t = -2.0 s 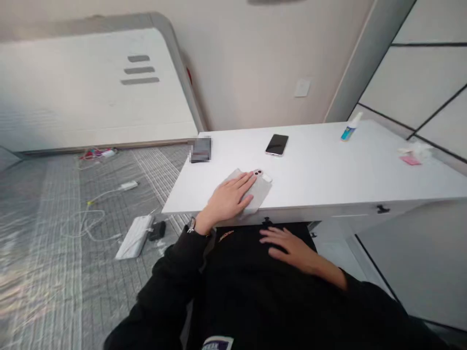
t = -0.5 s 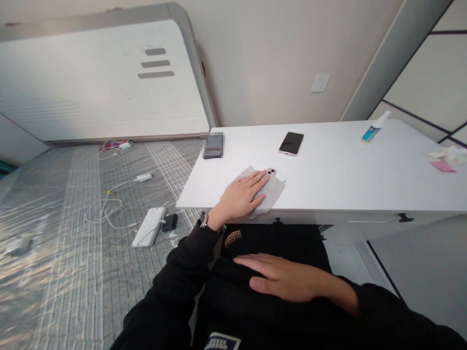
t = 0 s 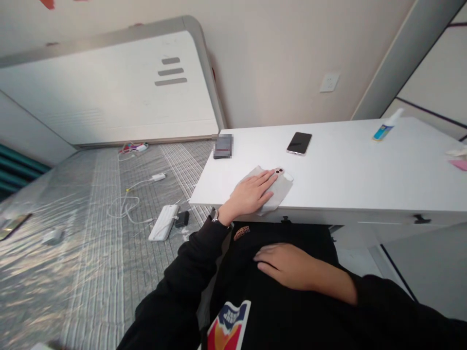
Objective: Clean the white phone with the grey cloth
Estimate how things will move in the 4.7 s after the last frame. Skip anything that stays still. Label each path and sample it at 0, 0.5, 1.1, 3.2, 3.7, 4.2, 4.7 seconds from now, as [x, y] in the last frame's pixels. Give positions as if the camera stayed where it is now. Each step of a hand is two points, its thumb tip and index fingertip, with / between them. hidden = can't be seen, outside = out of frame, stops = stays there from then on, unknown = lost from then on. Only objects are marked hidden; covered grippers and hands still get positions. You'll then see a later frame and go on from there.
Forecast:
white phone: [276, 175] [276, 175] [276, 175] hidden hidden [300, 183] [298, 191]
grey cloth: [264, 191] [265, 191] [265, 190] hidden hidden [280, 189] [274, 196]
right hand: [254, 294]/[246, 279] [293, 331]/[254, 319] [264, 250]/[256, 253] unknown

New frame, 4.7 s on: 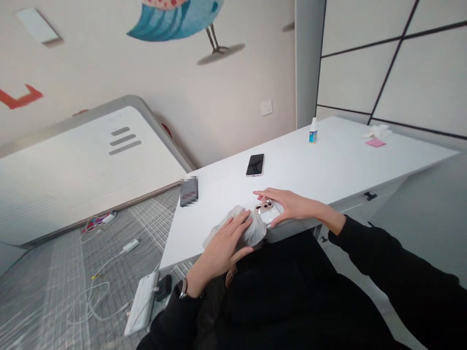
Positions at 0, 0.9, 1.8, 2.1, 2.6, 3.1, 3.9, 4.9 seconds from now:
white phone: [264, 212] hidden [261, 212] [259, 214] [255, 217] [258, 219] [240, 217] [255, 216]
grey cloth: [239, 229] [248, 216] [241, 227] [253, 221] [225, 233] [228, 233] [222, 229] [225, 230]
left hand: [253, 248]/[253, 218] [288, 239]/[284, 207] [253, 260]/[257, 221] [274, 250]/[275, 212] [235, 248]/[238, 222] [228, 246]/[242, 224] [221, 227]/[222, 221] [246, 243]/[238, 214]
right hand: [269, 229]/[253, 194] [269, 230]/[251, 197] [267, 232]/[249, 196] [267, 233]/[249, 197] [266, 234]/[249, 197] [266, 231]/[250, 205] [252, 208]/[256, 210] [262, 216]/[259, 205]

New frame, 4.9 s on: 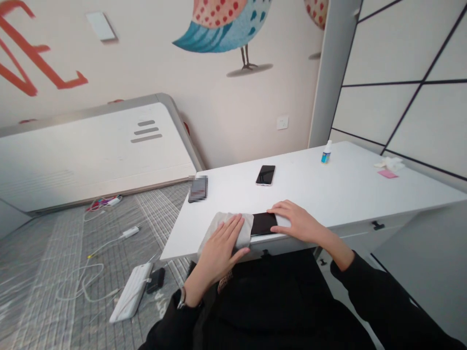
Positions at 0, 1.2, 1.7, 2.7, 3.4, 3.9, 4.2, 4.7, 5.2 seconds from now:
white phone: [261, 224] [259, 226] [263, 225] [256, 226] [259, 225] [251, 228] [250, 233] [254, 235] [256, 223]
grey cloth: [231, 231] [225, 234] [232, 231] [220, 237] [232, 232] [231, 232] [233, 229] [236, 233] [243, 238]
left hand: [250, 248]/[245, 218] [237, 236]/[239, 218] [247, 234]/[249, 216] [237, 233]/[231, 217] [235, 223]/[240, 211] [222, 211]/[227, 199] [223, 209]/[229, 199] [221, 222]/[229, 208] [240, 237]/[242, 228]
right hand: [269, 224]/[266, 213] [271, 239]/[265, 201] [271, 238]/[266, 203] [271, 239]/[264, 206] [261, 237]/[254, 208] [253, 246]/[252, 210] [244, 252]/[249, 229] [247, 246]/[255, 218] [254, 232]/[260, 204]

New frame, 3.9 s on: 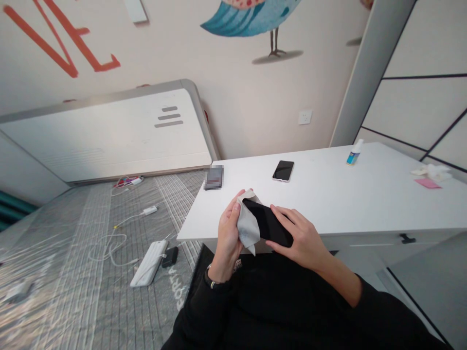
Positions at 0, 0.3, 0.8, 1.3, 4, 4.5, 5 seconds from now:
white phone: [268, 222] [267, 227] [271, 229] [274, 218] [288, 197] [304, 216] [324, 240]
grey cloth: [247, 224] [250, 221] [254, 225] [259, 231] [321, 253] [334, 260] [304, 237]
left hand: [240, 201]/[245, 190] [243, 199]/[248, 191] [239, 212]/[248, 199] [257, 229]/[257, 220] [338, 277]/[329, 216] [329, 251]/[312, 194] [314, 235]/[312, 193]
right hand: [268, 240]/[271, 204] [258, 245]/[264, 223] [263, 240]/[273, 213] [271, 227]/[280, 200] [310, 237]/[286, 203] unknown

